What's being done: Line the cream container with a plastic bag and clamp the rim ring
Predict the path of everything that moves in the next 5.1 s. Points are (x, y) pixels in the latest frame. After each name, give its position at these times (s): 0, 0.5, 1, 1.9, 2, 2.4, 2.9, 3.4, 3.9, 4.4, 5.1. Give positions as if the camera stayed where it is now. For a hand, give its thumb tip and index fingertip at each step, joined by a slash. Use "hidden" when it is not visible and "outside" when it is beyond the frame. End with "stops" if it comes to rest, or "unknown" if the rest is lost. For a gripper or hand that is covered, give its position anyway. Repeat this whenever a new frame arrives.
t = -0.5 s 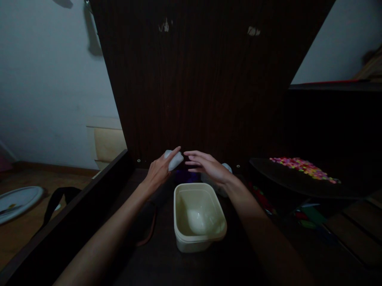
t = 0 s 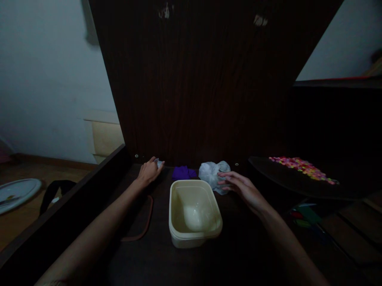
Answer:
white plastic bag containing crumpled paper: (214, 176) (214, 176) (214, 176) (214, 176) (214, 176) (214, 176) (213, 175) (219, 173) (230, 164) (201, 188) (185, 209)
cream plastic container: (194, 213) (194, 213) (194, 213) (194, 213) (194, 213) (194, 213) (194, 213) (194, 213) (194, 213) (192, 225) (192, 224)
left hand: (162, 164)/(159, 166) (164, 169)/(162, 167) (156, 176)/(155, 166) (153, 189)/(153, 174) (154, 194)/(152, 178) (156, 204)/(155, 188) (154, 199)/(154, 186) (157, 205)/(161, 187) (162, 219)/(167, 192) (181, 257)/(169, 190) (183, 246)/(168, 189)
right hand: (225, 176)/(220, 177) (232, 189)/(230, 190) (232, 197)/(228, 196) (230, 199)/(225, 199) (230, 199)/(225, 199) (229, 187)/(225, 186) (212, 174)/(215, 175) (222, 165)/(225, 167) (239, 138)/(246, 141) (210, 162)/(213, 158) (187, 193)/(191, 188)

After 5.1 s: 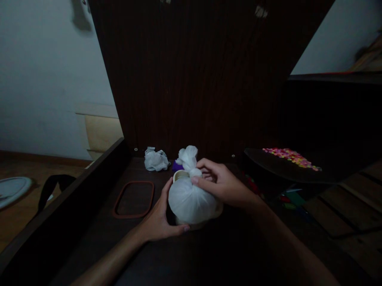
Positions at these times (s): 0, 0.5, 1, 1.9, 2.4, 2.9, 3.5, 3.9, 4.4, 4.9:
left hand: (187, 229)/(171, 179) (185, 230)/(173, 179) (189, 185)/(192, 179) (194, 187)/(195, 179) (192, 177)/(191, 169) (196, 176)/(190, 169) (196, 178)/(183, 170) (197, 176)/(184, 166) (195, 177)/(184, 165) (197, 172)/(185, 163)
right hand: (192, 179)/(195, 176) (194, 184)/(198, 178) (191, 187)/(195, 180) (196, 168)/(196, 174) (197, 181)/(195, 178) (200, 183)/(198, 181) (201, 186)/(212, 184) (198, 183)/(199, 179) (202, 183)/(206, 183) (203, 182)/(202, 178)

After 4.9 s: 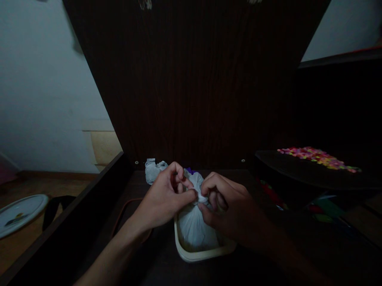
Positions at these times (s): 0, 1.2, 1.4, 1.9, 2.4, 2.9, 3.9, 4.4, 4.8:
left hand: (198, 192)/(184, 181) (194, 200)/(177, 189) (193, 197)/(179, 190) (194, 200)/(175, 191) (195, 202)/(180, 191) (192, 193)/(183, 185) (185, 194)/(191, 181) (186, 186)/(189, 183) (187, 188)/(193, 187)
right hand: (207, 203)/(204, 199) (209, 214)/(215, 208) (205, 210)/(200, 204) (206, 217)/(216, 209) (203, 216)/(213, 209) (193, 209)/(197, 200) (210, 200)/(211, 198) (210, 169)/(215, 149) (212, 171)/(217, 156)

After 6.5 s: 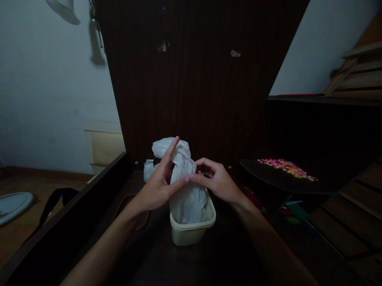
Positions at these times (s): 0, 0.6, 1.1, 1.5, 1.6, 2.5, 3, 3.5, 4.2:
white plastic bag containing crumpled paper: (187, 188) (187, 177) (189, 173) (186, 164) (184, 169) (187, 220) (182, 216) (190, 211) (190, 222)
left hand: (193, 178)/(179, 138) (168, 164)/(153, 135) (175, 147)/(156, 112) (156, 135)/(134, 102) (152, 149)/(146, 127) (169, 201)/(174, 200) (175, 158)/(173, 164) (171, 173)/(170, 173) (179, 230)/(165, 226)
right hand: (189, 176)/(192, 172) (216, 155)/(219, 156) (191, 136)/(189, 127) (203, 135)/(198, 122) (213, 150)/(206, 143) (204, 212)/(205, 207) (210, 215)/(204, 211) (222, 223)/(207, 195) (213, 235)/(215, 238)

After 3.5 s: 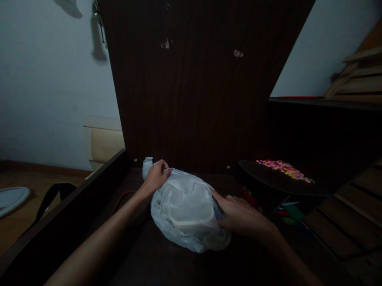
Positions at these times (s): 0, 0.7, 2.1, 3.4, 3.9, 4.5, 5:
white plastic bag containing crumpled paper: (187, 209) (188, 219) (186, 220) (186, 226) (185, 226) (185, 230) (184, 232)
left hand: (170, 171)/(169, 171) (176, 227)/(163, 222) (161, 195)/(165, 199) (170, 191)/(174, 193) (166, 194)/(166, 199) (170, 220)/(160, 222) (162, 228)/(161, 234)
right hand: (219, 221)/(205, 193) (210, 233)/(211, 236) (211, 209)/(212, 216) (198, 189)/(195, 186) (199, 188)/(192, 188) (211, 226)/(211, 229) (212, 228)/(215, 231)

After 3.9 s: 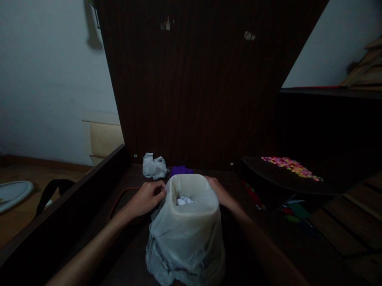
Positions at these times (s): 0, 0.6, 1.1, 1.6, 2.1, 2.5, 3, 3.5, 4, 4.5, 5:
white plastic bag containing crumpled paper: (187, 225) (188, 231) (186, 232) (187, 233) (188, 233) (188, 231) (184, 229) (181, 220) stops
reddish-brown rim ring: (130, 207) (130, 207) (130, 207) (130, 207) (130, 207) (130, 207) (130, 207) (130, 207) (130, 207) (126, 196) (180, 184)
left hand: (168, 192)/(167, 197) (171, 221)/(161, 223) (163, 228)/(162, 234) (159, 228)/(160, 222) (178, 228)/(189, 219) (175, 221)/(186, 216) (169, 201)/(175, 203) (169, 187)/(176, 182) (117, 228)/(130, 218) (105, 215)/(116, 213) (154, 204)/(171, 202)
right hand: (201, 186)/(194, 185) (215, 227)/(214, 229) (216, 228)/(219, 231) (219, 217)/(219, 224) (224, 228)/(217, 228) (221, 233)/(210, 230) (218, 210)/(210, 195) (215, 215)/(213, 223) (226, 212)/(221, 208) (228, 200)/(223, 205) (222, 192)/(217, 180)

